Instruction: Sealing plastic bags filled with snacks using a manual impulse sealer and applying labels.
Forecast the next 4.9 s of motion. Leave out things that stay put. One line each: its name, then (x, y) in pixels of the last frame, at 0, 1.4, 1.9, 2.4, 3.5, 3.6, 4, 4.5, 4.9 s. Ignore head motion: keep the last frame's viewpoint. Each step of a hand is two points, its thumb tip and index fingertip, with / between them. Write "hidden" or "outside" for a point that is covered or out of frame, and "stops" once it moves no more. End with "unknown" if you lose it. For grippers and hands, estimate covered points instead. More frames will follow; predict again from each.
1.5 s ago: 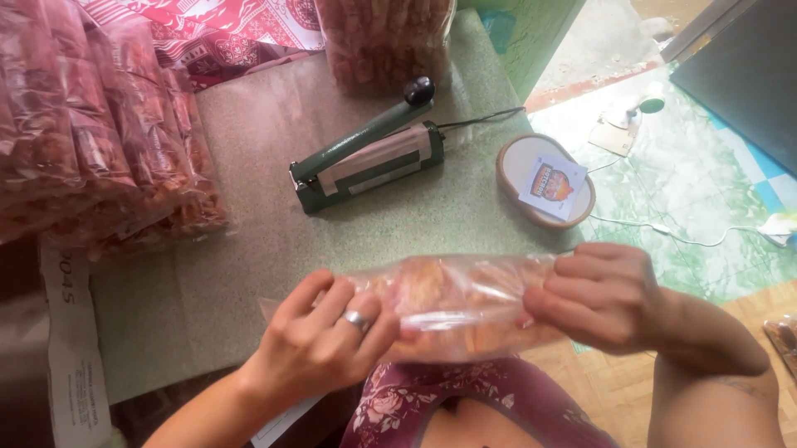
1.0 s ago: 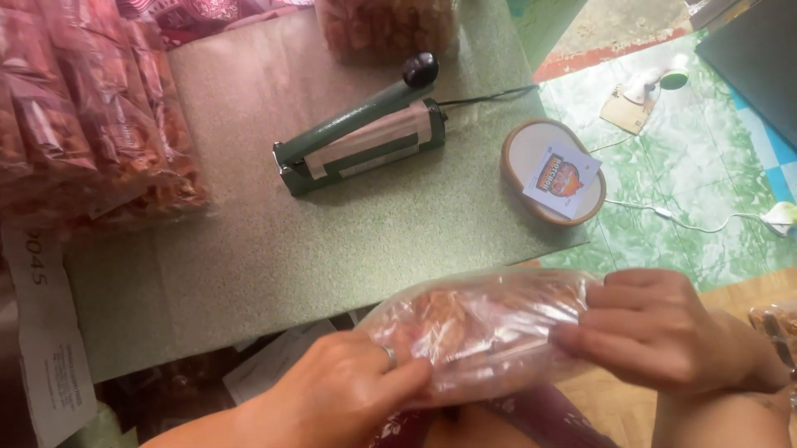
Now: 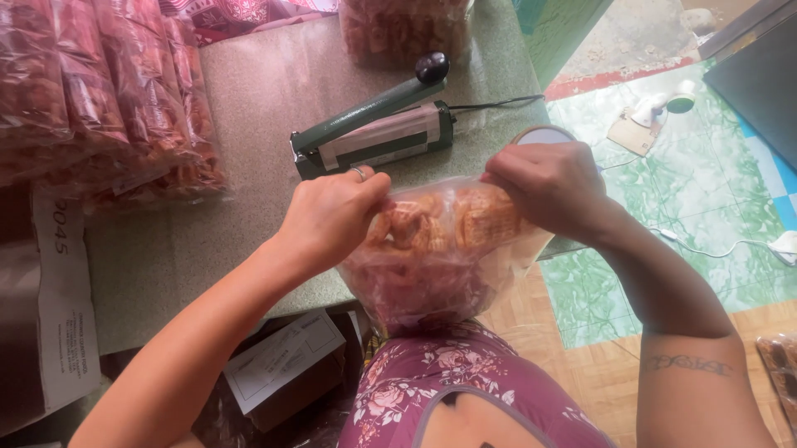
clear labeled bag of snacks: (438, 249) (448, 237) (457, 244) (454, 238) (436, 228) stops
left hand: (380, 201)/(374, 201) (345, 92)/(339, 92) (378, 101)/(374, 107) (390, 109)/(389, 109) (334, 131)/(339, 132) (330, 134)/(336, 135) (321, 136)/(331, 138) (323, 140)/(328, 141) (335, 124)/(334, 134)
right hand: (480, 168)/(506, 180) (476, 127)/(481, 136) (486, 129)/(491, 139) (484, 127)/(487, 137) (444, 107)/(447, 112) (439, 104)/(443, 106) (445, 111)/(454, 112) stops

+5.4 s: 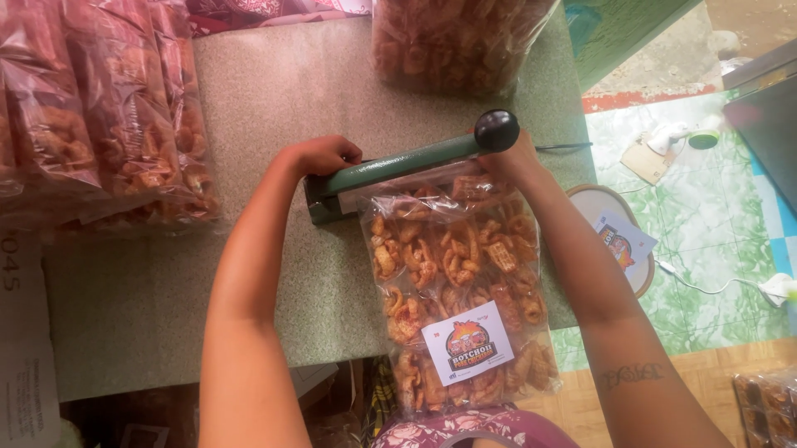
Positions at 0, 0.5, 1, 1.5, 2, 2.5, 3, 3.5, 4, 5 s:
left hand: (358, 172)/(357, 174) (366, 186)/(394, 155) (357, 187)/(400, 162) (349, 185)/(399, 165) (350, 178)/(398, 164) (353, 180)/(401, 163) (353, 173)/(403, 161) (356, 144)/(393, 124) (387, 241)/(361, 225) (402, 242)/(375, 224)
right hand: (484, 149)/(491, 162) (487, 152)/(490, 158) (485, 149)/(487, 144) (489, 147)/(484, 138) (464, 77)/(468, 75) (469, 80)/(476, 85) (472, 90)/(478, 97) (472, 101)/(480, 108) stops

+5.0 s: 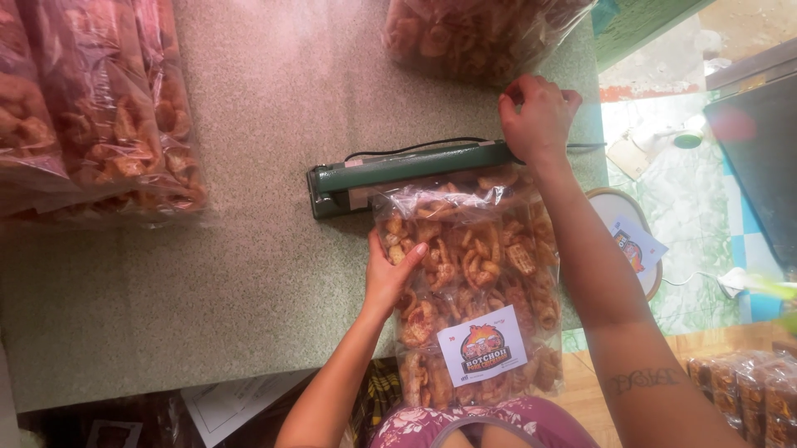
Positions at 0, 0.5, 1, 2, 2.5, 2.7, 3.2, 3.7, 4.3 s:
clear labeled bag of snacks: (471, 294) (474, 298) (475, 298) (519, 335) (551, 367) (552, 377) (531, 234) (707, 368) (781, 416)
green impulse sealer with black knob: (416, 172) (425, 173) (428, 200) stops
left hand: (423, 247)/(387, 223) (426, 248)/(391, 224) (426, 250)/(391, 226) (453, 378)/(385, 297) (459, 410)/(431, 365) (456, 400)/(414, 358) (481, 351)/(492, 337) (674, 276)/(679, 181) outside
right hand: (507, 96)/(508, 104) (506, 93)/(509, 100) (576, 102)/(588, 90) (717, 324)/(709, 240) outside/(776, 276) outside outside outside outside

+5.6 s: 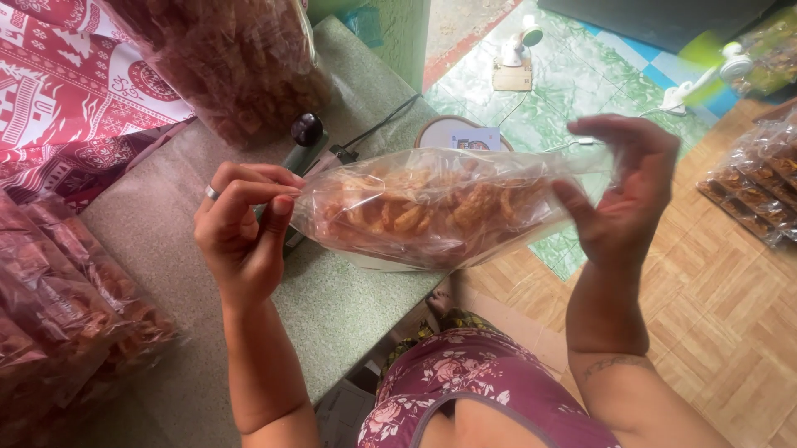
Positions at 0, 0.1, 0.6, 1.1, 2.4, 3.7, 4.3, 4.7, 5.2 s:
clear labeled bag of snacks: (436, 207) (432, 206) (424, 208) (398, 224) (399, 228) (415, 248) (415, 250) (405, 253) (390, 253)
left hand: (285, 194)/(289, 200) (288, 194)/(291, 200) (295, 191)/(296, 200) (302, 187)/(303, 193) (275, 209)/(276, 222) (238, 175)/(236, 184) (299, 180)/(295, 182) (285, 200)/(287, 195) (260, 216)/(265, 214)
right hand: (555, 176)/(600, 131) (515, 198)/(551, 137) (503, 190)/(512, 178) (382, 233)/(353, 189) (471, 160)/(476, 171) (373, 154)/(375, 153) (366, 155)/(370, 160) (351, 155)/(358, 161) (341, 153)/(351, 151)

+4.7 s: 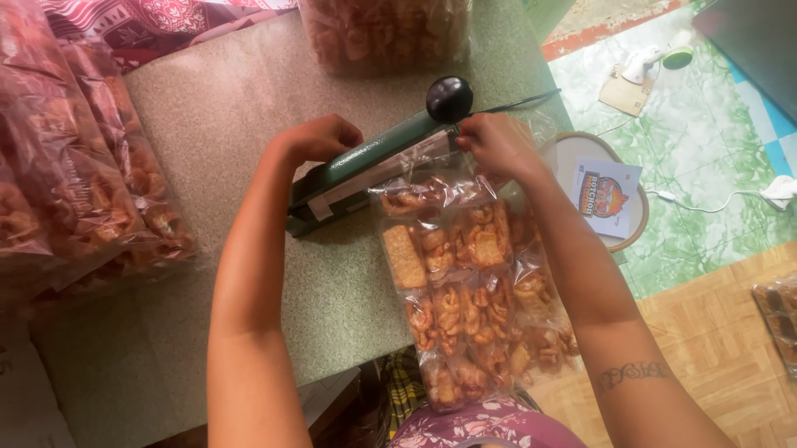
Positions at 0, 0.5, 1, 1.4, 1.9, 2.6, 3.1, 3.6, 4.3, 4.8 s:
clear labeled bag of snacks: (473, 276) (454, 267) (454, 267) (456, 263) (455, 263) (448, 260) (446, 260) (447, 262) (455, 261) (456, 258)
left hand: (364, 160)/(365, 152) (328, 166)/(333, 166) (326, 171)/(330, 169) (319, 171)/(324, 176) (324, 169)/(322, 177) (326, 170)/(323, 177) (325, 172)/(322, 177) (326, 170)/(323, 176) (322, 164)/(324, 170) (393, 267)/(363, 248)
right hand: (461, 140)/(465, 149) (445, 129)/(457, 132) (438, 125)/(446, 118) (443, 11)/(443, 15) (444, 61)/(436, 58) (454, 85)/(439, 85) (454, 85)/(441, 81) (454, 83)/(443, 80) (455, 68)/(463, 27) (546, 253)/(571, 236)

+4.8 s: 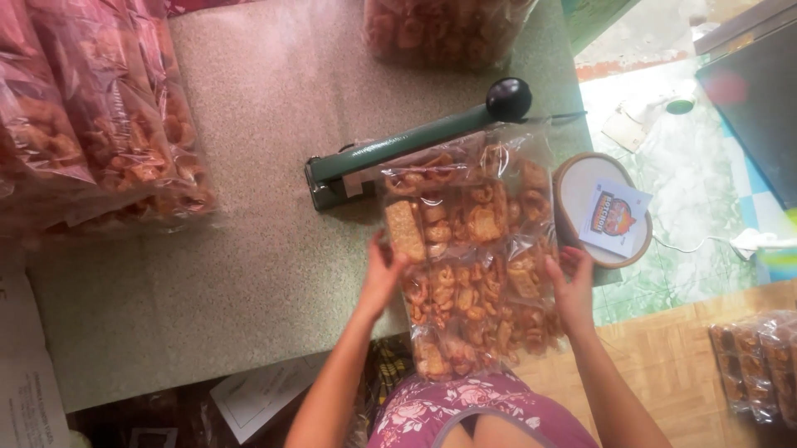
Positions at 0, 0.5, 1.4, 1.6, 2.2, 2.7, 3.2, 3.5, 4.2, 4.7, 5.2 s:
clear labeled bag of snacks: (468, 251) (548, 274) (371, 269) (310, 302) (283, 319) (295, 301) (242, 354) (272, 337) (272, 336) (273, 339) (276, 325)
left hand: (413, 250)/(381, 229) (472, 369)/(442, 287) (305, 302)/(284, 276) (261, 363)/(235, 350) (263, 299)/(224, 281) (145, 287)/(165, 277) (112, 438)/(114, 385) (174, 372)/(139, 366) (272, 341)/(227, 317) (219, 392)/(165, 405) (264, 381)/(243, 400)
right hand: (551, 260)/(575, 248) (563, 330)/(576, 296) (441, 269)/(450, 188) (367, 292)/(345, 209) (294, 338)/(274, 283) (399, 242)/(389, 233) (390, 334)/(362, 302) (345, 343)/(327, 310) (305, 401)/(271, 355) (312, 313)/(296, 257) (280, 258)/(290, 235)

